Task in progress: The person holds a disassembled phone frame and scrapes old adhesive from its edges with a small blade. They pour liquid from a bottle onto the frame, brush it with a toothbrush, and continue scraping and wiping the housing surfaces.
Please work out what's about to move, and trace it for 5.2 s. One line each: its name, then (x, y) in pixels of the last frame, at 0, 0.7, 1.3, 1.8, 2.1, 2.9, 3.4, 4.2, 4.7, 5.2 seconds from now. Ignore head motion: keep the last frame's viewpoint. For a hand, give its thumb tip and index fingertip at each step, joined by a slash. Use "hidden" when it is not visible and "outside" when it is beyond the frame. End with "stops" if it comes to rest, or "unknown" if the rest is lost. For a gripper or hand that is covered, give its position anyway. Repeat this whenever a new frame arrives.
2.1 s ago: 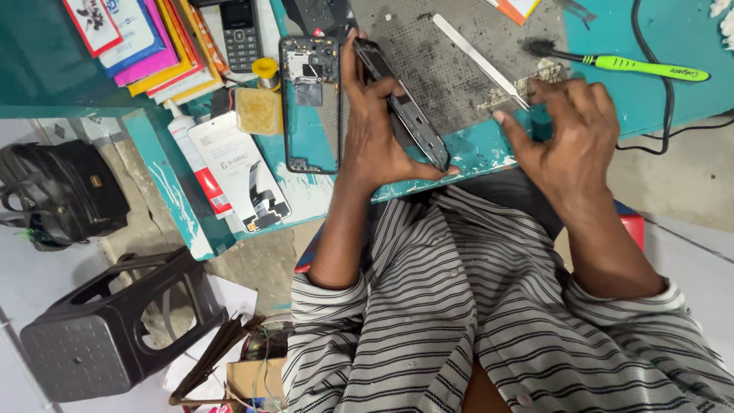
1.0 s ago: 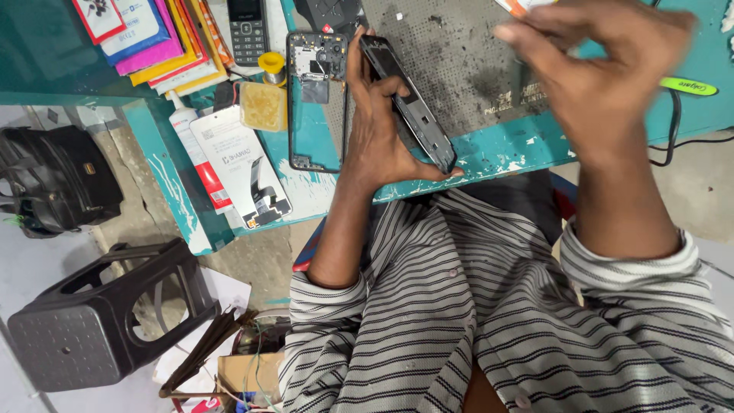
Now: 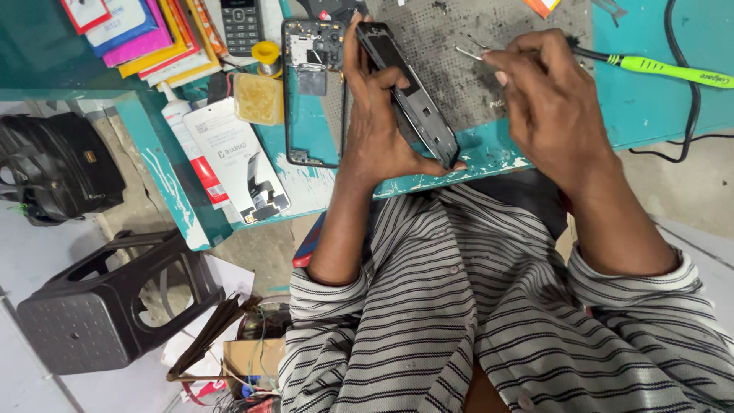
phone frame with silver plate and black patch: (408, 95) (398, 97) (399, 98) (400, 97) (400, 95) (408, 95) (408, 95) (406, 104) stops
metal tweezers: (482, 56) (498, 126) (494, 102) (504, 127) (503, 127) (493, 127) (489, 119) (454, 72) (437, 53) (427, 35)
left hand: (462, 164)/(398, 72) (457, 163)/(389, 77) (456, 165)/(391, 79) (458, 167)/(394, 80) (458, 168)/(392, 78) (458, 161)/(401, 73) (463, 167)/(401, 74) (457, 179)/(402, 86) (452, 186)/(399, 86) (452, 189)/(399, 86)
right hand: (509, 87)/(491, 64) (493, 147)/(461, 126) (497, 121)/(485, 103) (486, 145)/(472, 135) (488, 145)/(472, 135) (488, 153)/(471, 127) (480, 142)/(465, 115) (449, 102)/(441, 79) (433, 83)/(429, 61) (425, 69)/(422, 47)

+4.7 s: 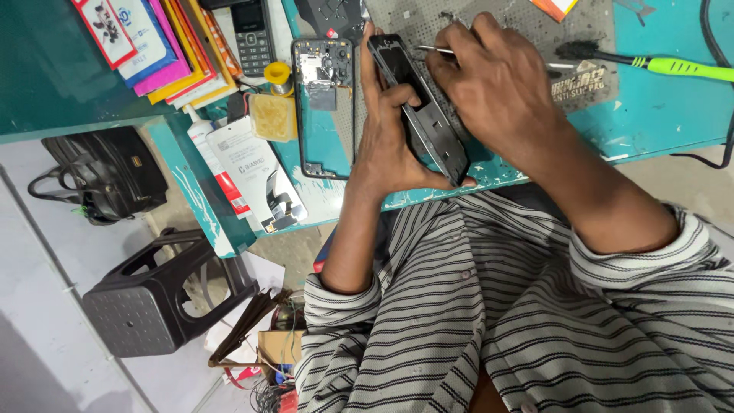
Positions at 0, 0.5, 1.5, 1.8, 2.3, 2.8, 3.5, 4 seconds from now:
phone frame with silver plate and black patch: (419, 109) (419, 111) (418, 108) (421, 100) (416, 96) (405, 91) stops
metal tweezers: (452, 52) (440, 34) (443, 31) (469, 78) (488, 127) (494, 115) (516, 123) (516, 128)
left hand: (472, 186)/(413, 88) (472, 189)/(412, 88) (473, 183)/(414, 85) (475, 175)/(414, 83) (473, 172)/(410, 79) (470, 154)/(395, 76) (468, 157)/(390, 81) (470, 162)/(392, 81)
right hand: (450, 81)/(445, 59) (441, 67)/(437, 44) (435, 57)/(425, 37) (473, 97)/(460, 80) (494, 151)/(485, 130) (491, 136)/(483, 118) (509, 144)/(487, 127) (497, 145)/(481, 130)

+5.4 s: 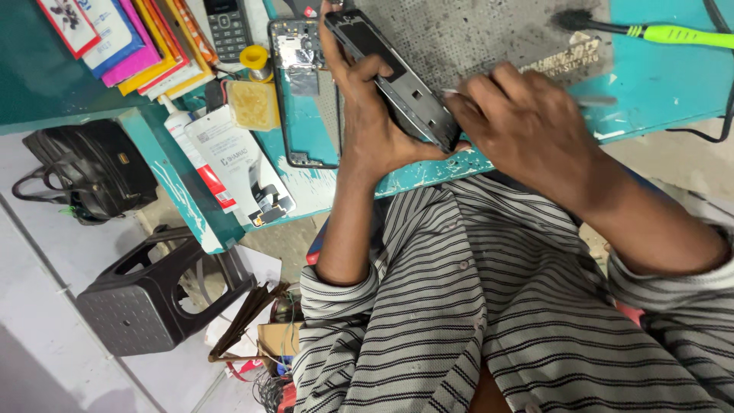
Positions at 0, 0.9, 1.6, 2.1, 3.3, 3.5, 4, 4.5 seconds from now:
phone frame with silver plate and black patch: (392, 80) (391, 87) (422, 74) (424, 75) (420, 82) (419, 81) (418, 80) (422, 76)
metal tweezers: (459, 92) hidden (466, 48) (438, 15) (447, 23) (428, 9) (425, 9) (424, 2)
left hand: (462, 144)/(380, 64) (461, 156)/(378, 67) (482, 141)/(407, 54) (483, 145)/(407, 48) (482, 147)/(407, 65) (481, 146)/(407, 61) (483, 144)/(407, 59) (484, 142)/(411, 55)
right hand: (475, 125)/(460, 95) (451, 107)/(437, 77) (476, 77)/(452, 52) (447, 51)/(425, 19) (440, 46)/(419, 21) (434, 41)/(415, 12) (432, 43)/(414, 14) (430, 36)/(414, 8)

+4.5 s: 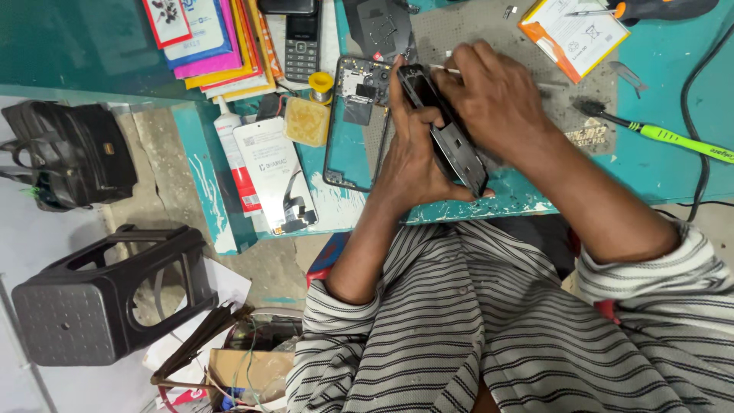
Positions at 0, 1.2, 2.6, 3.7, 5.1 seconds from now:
phone frame with silver plate and black patch: (443, 130) (442, 128) (428, 181) (439, 187) (485, 173)
metal tweezers: (458, 72) (455, 69) (580, 152) stops
green and black toothbrush: (659, 134) (659, 134) (646, 116) (513, 182) hidden
left hand: (486, 196)/(438, 111) (485, 192)/(434, 108) (481, 278)/(395, 183) (478, 245)/(420, 210) (525, 282)/(475, 213)
right hand: (454, 99)/(445, 74) (451, 92)/(444, 72) (660, 135)/(641, 119) (548, 224)/(513, 174) (613, 112)/(582, 54)

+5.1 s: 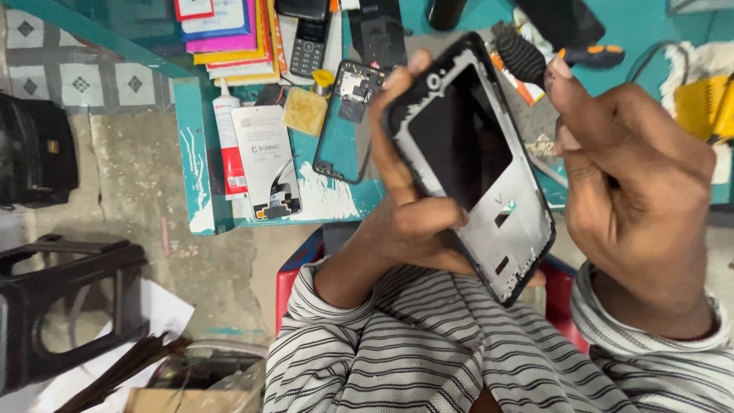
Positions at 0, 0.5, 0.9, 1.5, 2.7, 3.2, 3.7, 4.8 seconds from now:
phone frame with silver plate and black patch: (470, 170) (423, 122) (413, 132) (460, 143) (487, 187) (352, 184) (354, 203) (364, 201)
green and black toothbrush: (541, 71) (582, 167) (590, 128) stops
dark bottle with white and yellow label: (446, 11) (446, 11) (446, 11) (446, 11) (446, 11) (446, 11) (511, 17) (653, 159)
left hand: (501, 271)/(463, 200) (489, 205)/(430, 140) (417, 136)/(375, 127) (513, 229)/(428, 151) (485, 272)/(372, 130) (431, 226)/(326, 125) (435, 258)/(311, 150) (447, 259)/(334, 150)
right hand: (569, 124)/(552, 69) (619, 206)/(588, 155) (594, 141)/(604, 102) (535, 195)/(530, 156) (599, 210)/(591, 125) unknown

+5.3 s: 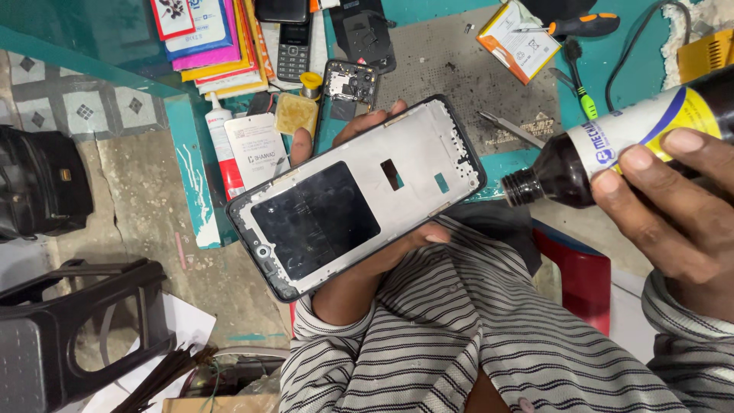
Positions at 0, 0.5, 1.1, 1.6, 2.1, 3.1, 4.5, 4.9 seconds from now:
phone frame with silver plate and black patch: (356, 197) (358, 199) (363, 203) (365, 205) (371, 210) (386, 222) (377, 173) (395, 175)
dark bottle with white and yellow label: (640, 135) (636, 134) (634, 129) (631, 128) (628, 119) (632, 89) (500, 54) (452, 63)
left hand: (446, 246)/(317, 151) (450, 249)/(317, 152) (450, 256)/(324, 153) (449, 258)/(328, 155) (451, 274)/(341, 156) (465, 291)/(357, 164) (434, 197)/(367, 133) (439, 184)/(384, 145)
right hand: (625, 181)/(598, 182) (624, 179)/(594, 179) (623, 175)/(597, 173) (619, 170)/(591, 170) (615, 163)/(586, 163) (617, 133)/(596, 135) (471, 65)/(496, 39) (497, 92)/(516, 74)

